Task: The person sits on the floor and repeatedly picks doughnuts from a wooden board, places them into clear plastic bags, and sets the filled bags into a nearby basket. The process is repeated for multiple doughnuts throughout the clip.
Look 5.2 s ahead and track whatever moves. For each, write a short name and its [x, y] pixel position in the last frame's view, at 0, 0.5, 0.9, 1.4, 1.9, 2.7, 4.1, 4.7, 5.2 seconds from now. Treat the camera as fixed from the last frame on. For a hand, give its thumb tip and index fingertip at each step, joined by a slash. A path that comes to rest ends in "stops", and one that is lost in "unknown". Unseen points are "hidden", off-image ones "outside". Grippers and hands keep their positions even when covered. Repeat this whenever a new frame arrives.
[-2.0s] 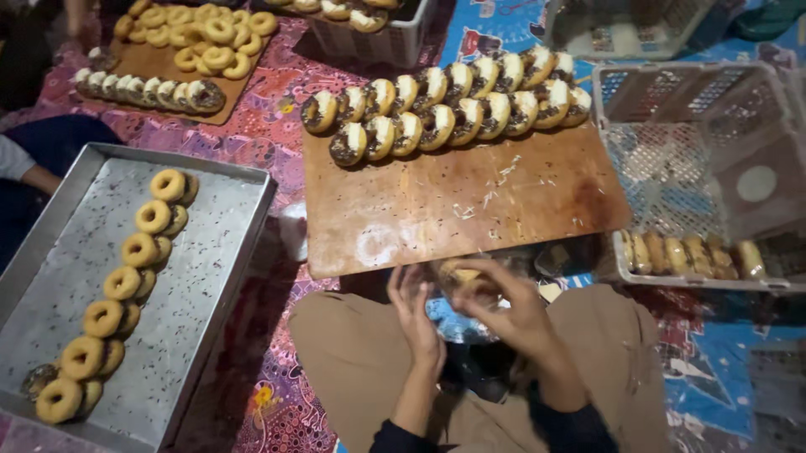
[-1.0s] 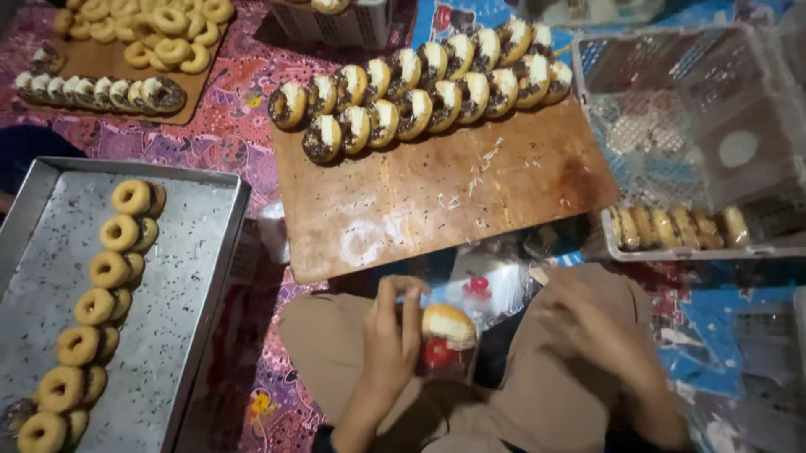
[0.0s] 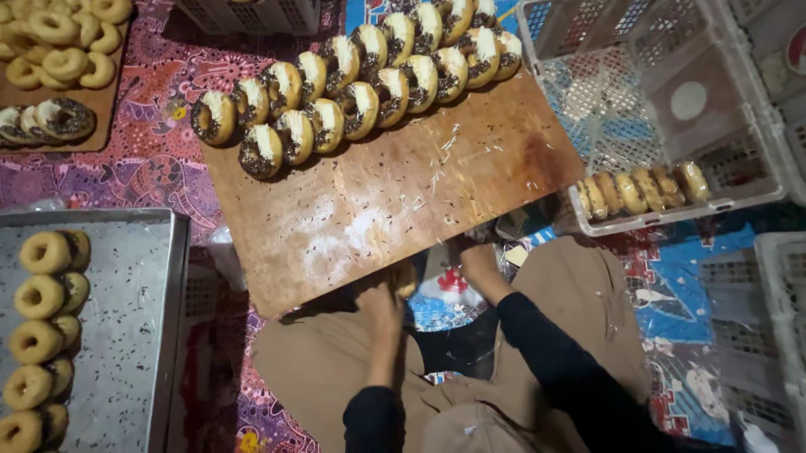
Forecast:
chocolate and cheese topped doughnut: [261, 151] [261, 151] [261, 151] [330, 272] [370, 276] [442, 326] hidden [383, 288] [383, 288]
clear plastic bag with red logo: [453, 277] [507, 262] [190, 311] [207, 293] [344, 306] [460, 371] hidden [383, 291] [383, 291]
clear plastic bag with red logo: hidden hidden hidden hidden hidden hidden [447, 286] [516, 247] [196, 312]
left hand: [394, 293]/[388, 277] [518, 306]/[530, 285] [196, 306]/[205, 292] [205, 309]/[222, 278] [364, 298]/[345, 270] [458, 370]/[456, 361] [410, 291]/[397, 300] [522, 309]/[530, 286] [179, 320]/[191, 308]
right hand: [454, 267]/[459, 259] [511, 298]/[501, 265] [278, 252]/[246, 209] [311, 306]/[318, 219] [391, 309]/[394, 264] [494, 322]/[499, 310] [452, 256]/[450, 241] [496, 302]/[499, 275] [282, 191]/[259, 119]

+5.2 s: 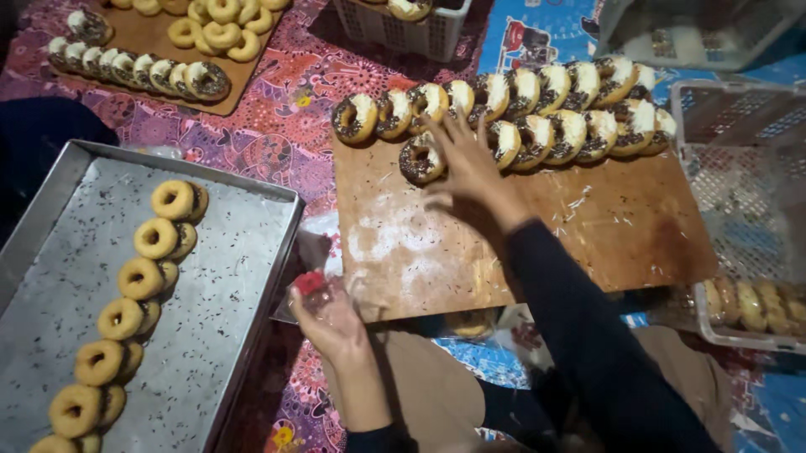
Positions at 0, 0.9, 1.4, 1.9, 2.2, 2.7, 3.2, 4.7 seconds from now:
chocolate and cheese topped doughnut: [423, 157] [479, 306] [594, 412] [578, 407] [487, 332] [445, 359] [491, 321] [469, 328]
clear plastic bag with red logo: [312, 287] [470, 304] [604, 432] [577, 421] [487, 340] [445, 365] [490, 324] [469, 330]
clear plastic bag with red logo: hidden hidden hidden hidden hidden hidden [542, 336] [398, 244]
left hand: [297, 290]/[308, 282] [475, 316]/[468, 276] [587, 404]/[583, 397] [586, 415]/[587, 409] [477, 329]/[474, 329] [422, 356]/[418, 363] [521, 335]/[487, 304] [382, 236]/[386, 229]
right hand: [423, 201]/[424, 130] [531, 361]/[554, 312] [644, 406]/[627, 363] [699, 377]/[711, 356] [528, 349]/[530, 340] [529, 341]/[540, 344] [549, 315]/[549, 307] [429, 290]/[417, 236]

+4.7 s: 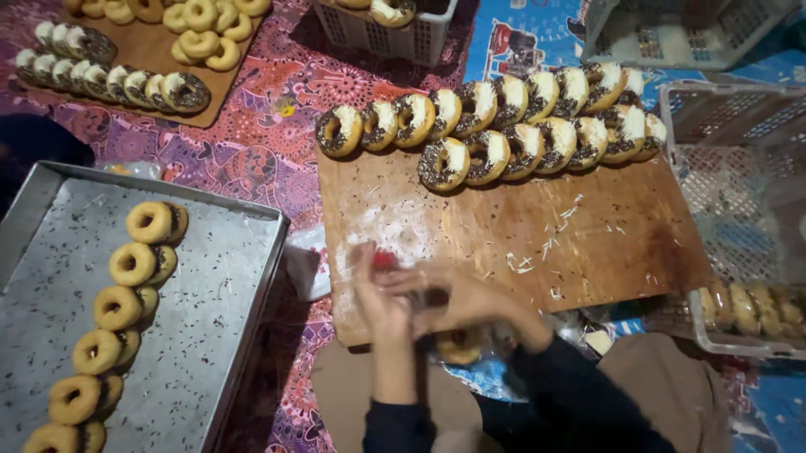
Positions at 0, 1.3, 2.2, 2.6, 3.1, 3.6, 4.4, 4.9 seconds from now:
chocolate and cheese topped doughnut: [443, 165] [510, 340] [616, 421] outside [418, 422] [450, 333] outside outside
clear plastic bag with red logo: [383, 264] [527, 371] outside outside [425, 433] [455, 342] outside outside
left hand: [366, 257]/[370, 248] [507, 362]/[487, 334] outside outside [403, 439]/[403, 442] [430, 322]/[430, 321] outside outside
right hand: [416, 313]/[401, 257] [584, 415]/[621, 359] outside [725, 437]/[751, 383] [448, 420]/[454, 435] [457, 339]/[495, 329] outside outside

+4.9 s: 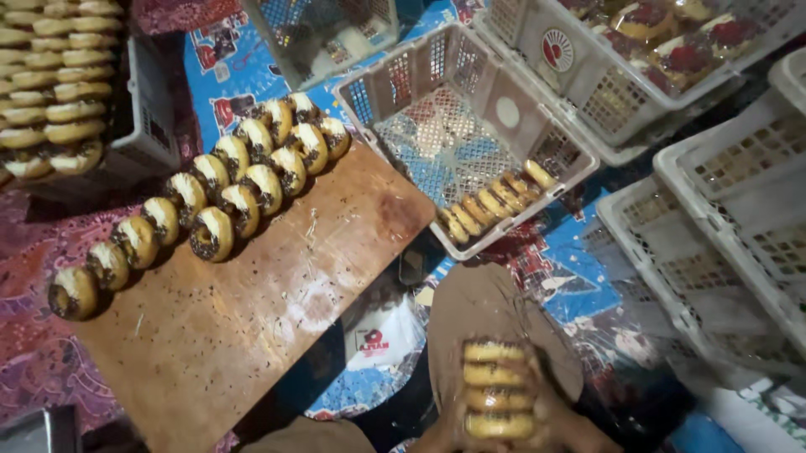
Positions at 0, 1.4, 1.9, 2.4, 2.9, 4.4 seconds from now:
chocolate and cheese topped doughnut: [212, 234] [212, 234] [212, 234] [212, 234] [212, 234] [227, 319]
clear plastic bag with red logo: [378, 337] [366, 334] [361, 345] [371, 347] [377, 342] [125, 429]
left hand: [515, 434]/[493, 344] [352, 426]/[352, 417] [362, 361]/[350, 357] [374, 347]/[360, 345] [377, 342]/[356, 343] outside/[124, 411]
right hand: [497, 433]/[489, 387] [371, 334]/[376, 316] [347, 304]/[345, 296] [365, 319]/[361, 310] [366, 321]/[361, 317] [212, 354]/[218, 299]

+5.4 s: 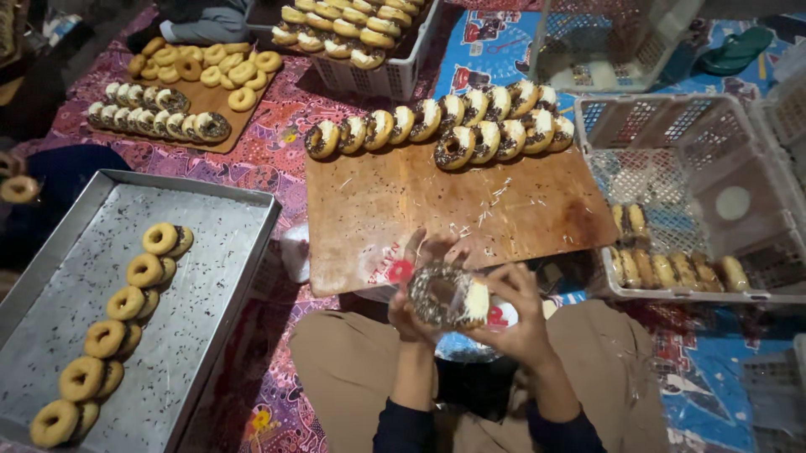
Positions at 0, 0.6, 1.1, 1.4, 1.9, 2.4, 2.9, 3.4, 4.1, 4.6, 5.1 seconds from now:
chocolate and cheese topped doughnut: [447, 297] [433, 280] [479, 294] [507, 304] [491, 305] [397, 320] [427, 299] stops
chocolate and cheese topped doughnut: [455, 148] [455, 148] [455, 148] [455, 148] [455, 148] [455, 148] [455, 148] [455, 148] [455, 148] [453, 141] [440, 239]
clear plastic bag with red logo: [401, 269] [448, 285] [480, 296] [508, 320] [487, 317] [397, 320] [427, 300] stops
clear plastic bag with red logo: hidden hidden hidden hidden hidden [499, 299] [492, 305] [507, 308] [494, 201] [331, 203] [370, 204]
left hand: [405, 293]/[426, 230] [435, 290]/[445, 237] [453, 294]/[452, 273] [494, 316]/[484, 304] [478, 317]/[476, 305] [376, 317]/[374, 321] [409, 302]/[405, 302] [503, 300]/[500, 300] [506, 270]/[500, 238] [319, 221]/[327, 218] [358, 225]/[367, 211]
right hand: [459, 326]/[474, 277] [466, 307]/[479, 264] [486, 316]/[483, 306] [531, 306]/[523, 288] [565, 339]/[556, 301] [428, 316]/[431, 322] [497, 297]/[498, 282] [517, 314]/[509, 300] [505, 251]/[515, 218] [445, 166]/[451, 113] [426, 248]/[454, 215]

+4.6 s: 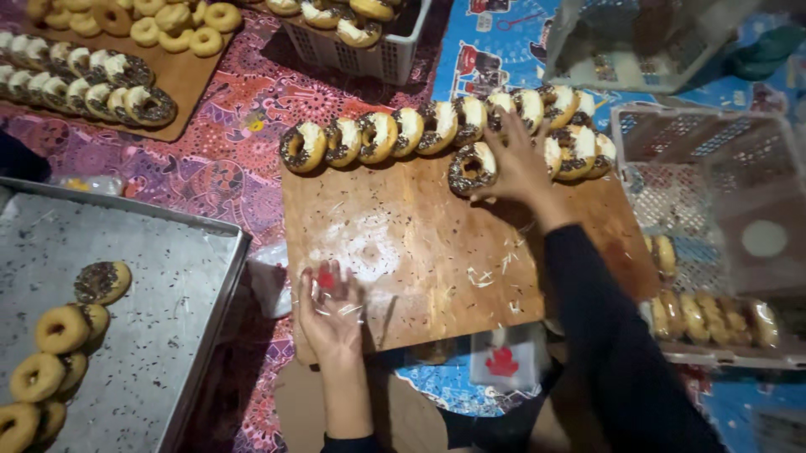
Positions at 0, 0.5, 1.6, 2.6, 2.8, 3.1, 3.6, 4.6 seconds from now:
chocolate and cheese topped doughnut: [472, 170] [465, 314] outside [479, 408] [406, 429] [403, 415] [437, 350] hidden
clear plastic bag with red logo: [330, 284] [388, 298] outside outside outside [416, 437] [454, 365] hidden
clear plastic bag with red logo: hidden hidden hidden hidden [519, 371] [519, 371] [511, 360] [373, 273]
left hand: [308, 282]/[317, 273] [360, 294]/[371, 271] [524, 422]/[516, 413] [458, 380]/[453, 379] [384, 433]/[381, 440] [379, 417]/[375, 430] [476, 364]/[458, 344] [341, 266]/[346, 257]
right hand: [466, 209]/[475, 142] [457, 342]/[489, 294] outside [524, 423]/[516, 381] [429, 404]/[435, 410] [458, 393]/[472, 393] [518, 356]/[515, 346] [504, 205]/[510, 124]

